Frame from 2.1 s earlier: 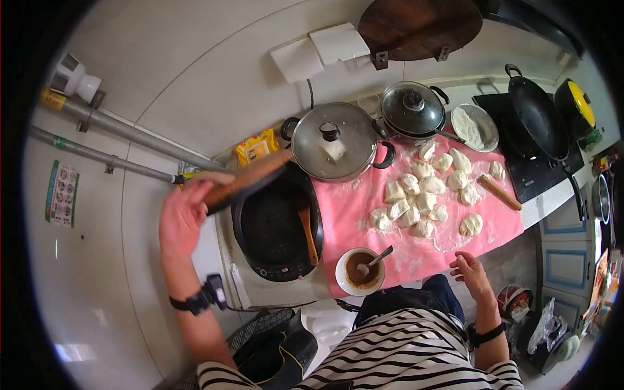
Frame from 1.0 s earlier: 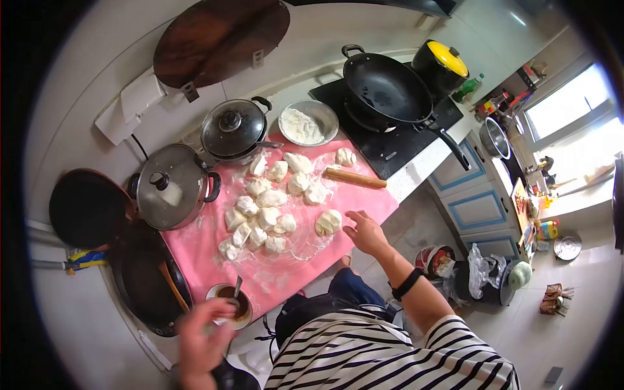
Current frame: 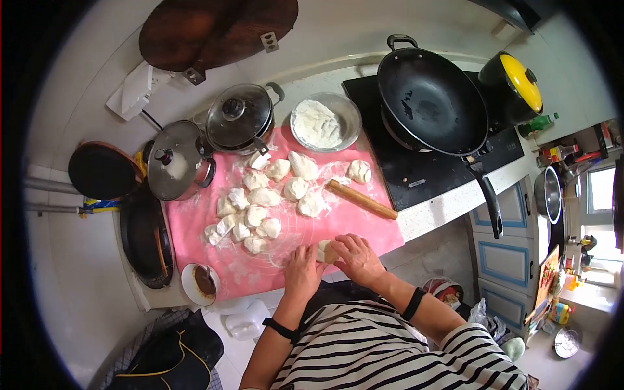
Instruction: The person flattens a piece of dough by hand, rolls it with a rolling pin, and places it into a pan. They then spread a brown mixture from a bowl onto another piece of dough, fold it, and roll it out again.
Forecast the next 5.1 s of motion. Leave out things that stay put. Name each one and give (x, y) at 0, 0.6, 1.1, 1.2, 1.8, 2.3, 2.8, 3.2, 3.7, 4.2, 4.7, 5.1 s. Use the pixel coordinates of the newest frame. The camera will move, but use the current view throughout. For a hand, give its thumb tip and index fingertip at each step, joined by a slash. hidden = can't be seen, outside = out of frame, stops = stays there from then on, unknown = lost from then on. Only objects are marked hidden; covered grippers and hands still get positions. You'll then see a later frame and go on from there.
white dough piece: (328, 252) (323, 253) (302, 254) (303, 253) (310, 242) (313, 237) (311, 243) (314, 253) (314, 252) (334, 203) (338, 189) (323, 133)
left hand: (324, 265)/(316, 244) (313, 258)/(302, 238) (299, 259)/(296, 242) (289, 267)/(285, 253) (311, 249)/(298, 228) (322, 244)/(308, 219) (304, 253)/(303, 238) (314, 267)/(305, 249) (316, 264)/(306, 249) (300, 267)/(290, 253) (288, 279)/(282, 268) (274, 298)/(267, 289)
right hand: (338, 261)/(333, 243) (323, 255)/(325, 241) (307, 264)/(299, 242) (297, 264)/(292, 237) (320, 242)/(315, 224) (349, 257)/(352, 239) (319, 252)/(321, 241) (330, 263)/(329, 240) (320, 263)/(317, 244) (335, 221)/(330, 211) (346, 178)/(340, 180) (325, 123)/(327, 122)

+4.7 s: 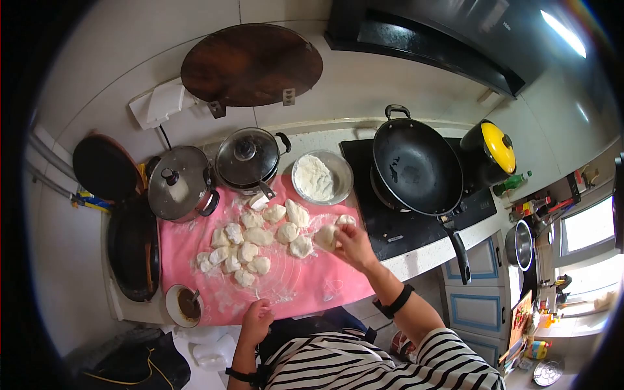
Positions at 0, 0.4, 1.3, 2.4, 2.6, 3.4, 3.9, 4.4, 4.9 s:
white dough piece: (327, 238) (318, 186) (301, 285) (308, 279) (311, 280) (306, 280) stops
wooden rolling pin: (346, 249) (346, 249) (346, 249) (344, 248) (347, 252) (305, 290) (296, 276) (297, 272) (303, 283)
left hand: (273, 312)/(267, 302) (257, 329)/(251, 320) (269, 311)/(266, 303) (314, 291)/(304, 269) (329, 294)/(316, 268) (310, 303)/(296, 279) (301, 274)/(281, 254) (299, 267)/(280, 246) (308, 287)/(287, 266)
right hand: (336, 228)/(331, 230) (322, 178)/(323, 177) (299, 303)/(295, 288) (346, 264)/(355, 244) (354, 263)/(356, 252) (317, 294)/(312, 276) (301, 269)/(305, 243) (301, 262)/(306, 238) (312, 289)/(312, 262)

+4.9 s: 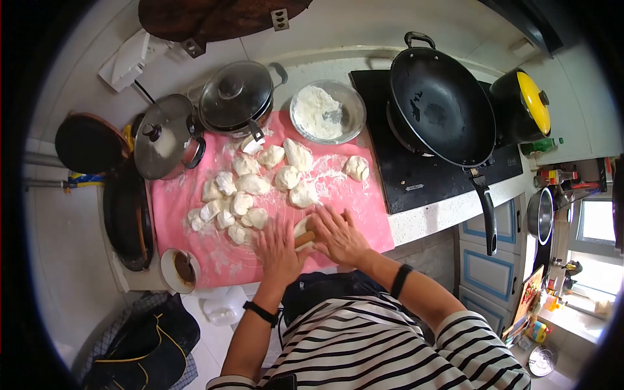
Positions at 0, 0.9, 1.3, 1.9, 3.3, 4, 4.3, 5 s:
white dough piece: (307, 234) (313, 232) (315, 235) (308, 239) (295, 239) (300, 240) (302, 242) (303, 244)
wooden rolling pin: (305, 238) (320, 249) (366, 255) (393, 247) (295, 244) (370, 210) stops
left hand: (310, 244)/(287, 218) (319, 275)/(306, 242) (307, 235)/(299, 223) (292, 257)/(298, 253) (290, 267)/(276, 243) (294, 235)/(287, 221) (291, 238)/(284, 232) (280, 279)/(280, 272)
right hand: (315, 246)/(315, 214) (342, 261)/(332, 242) (376, 261)/(373, 250) (405, 265)/(409, 254) (315, 257)/(307, 232) (380, 225)/(382, 211) (379, 229)/(383, 210) (360, 246)/(357, 231)

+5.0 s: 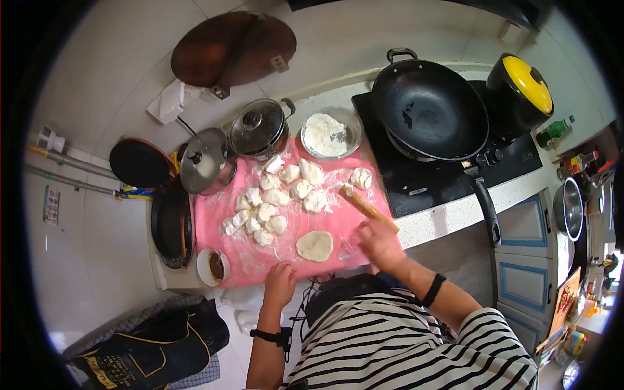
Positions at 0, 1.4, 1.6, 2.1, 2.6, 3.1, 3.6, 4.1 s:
wooden rolling pin: (370, 210) (305, 246) (312, 256) (311, 242) (307, 230) (308, 237) (324, 247) (325, 255)
left hand: (294, 276)/(294, 269) (311, 255)/(295, 231) (314, 274)/(299, 250) (311, 249)/(301, 225) (305, 224)/(290, 203) (311, 239)/(290, 219) (328, 271)/(313, 245) (324, 286)/(315, 259)
right hand: (362, 246)/(356, 231) (313, 244)/(318, 216) (325, 278)/(325, 251) (318, 249)/(323, 222) (311, 225)/(318, 198) (314, 237)/(317, 207) (332, 258)/(331, 228) (338, 270)/(333, 243)

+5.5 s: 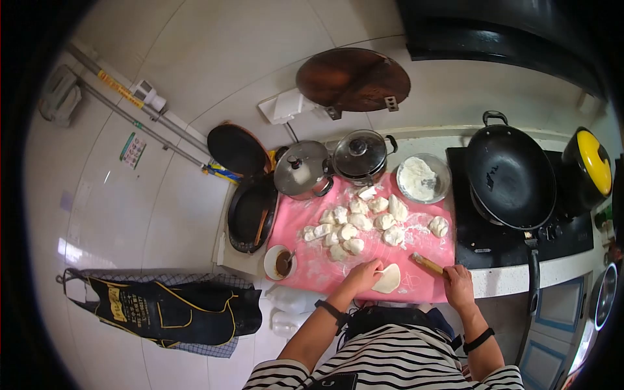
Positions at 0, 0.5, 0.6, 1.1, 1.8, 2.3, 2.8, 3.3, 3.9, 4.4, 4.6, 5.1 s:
white dough piece: (386, 279) (265, 248) (239, 235) (241, 202) (249, 201) stops
wooden rolling pin: (437, 269) (439, 263) (438, 263) (437, 264) (437, 264) (437, 264) (437, 264) (438, 266) (467, 256) stops
left hand: (381, 274)/(377, 270) (254, 244)/(252, 241) (233, 232)/(231, 230) (233, 212)/(231, 207) (246, 209)/(247, 202) (247, 234)/(250, 226) (345, 264)/(347, 245) (358, 260)/(367, 254) (364, 252)/(365, 234) (383, 273)/(388, 260) stops
right hand: (447, 279)/(446, 269) (425, 282)/(429, 264) (404, 277)/(408, 261) (332, 273)/(336, 260) (339, 288)/(345, 277) (350, 286)/(359, 278) (379, 276)/(385, 267) (432, 262)/(433, 256) (464, 255)/(469, 245) (373, 267)/(382, 250) (368, 268)/(383, 247) (360, 283)/(373, 264)

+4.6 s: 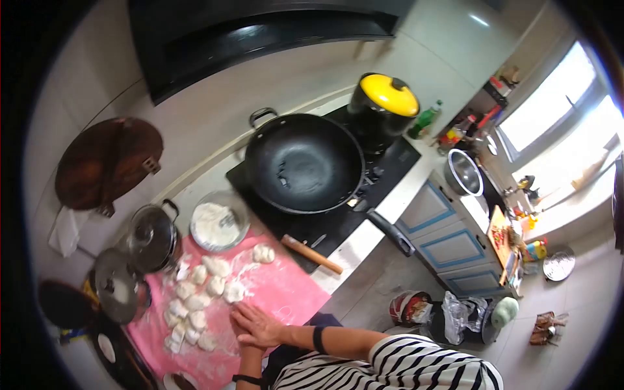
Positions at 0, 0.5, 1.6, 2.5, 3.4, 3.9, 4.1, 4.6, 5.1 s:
white dough piece: hidden hidden hidden hidden hidden hidden hidden (235, 328) (255, 326)
left hand: (259, 322)/(251, 310) (260, 325)/(252, 314) (236, 355)/(223, 343) (226, 347)/(225, 340) (183, 338)/(196, 315) (197, 340)/(206, 312) (194, 340)/(202, 315) (235, 329)/(236, 322) (251, 320)/(221, 311)
right hand: (242, 337)/(235, 309) (249, 352)/(241, 328) (241, 345)/(232, 341) (213, 319)/(215, 320) (218, 354)/(205, 326) (209, 348)/(199, 315) (213, 359)/(200, 324) (227, 322)/(221, 317) (267, 310)/(265, 297)

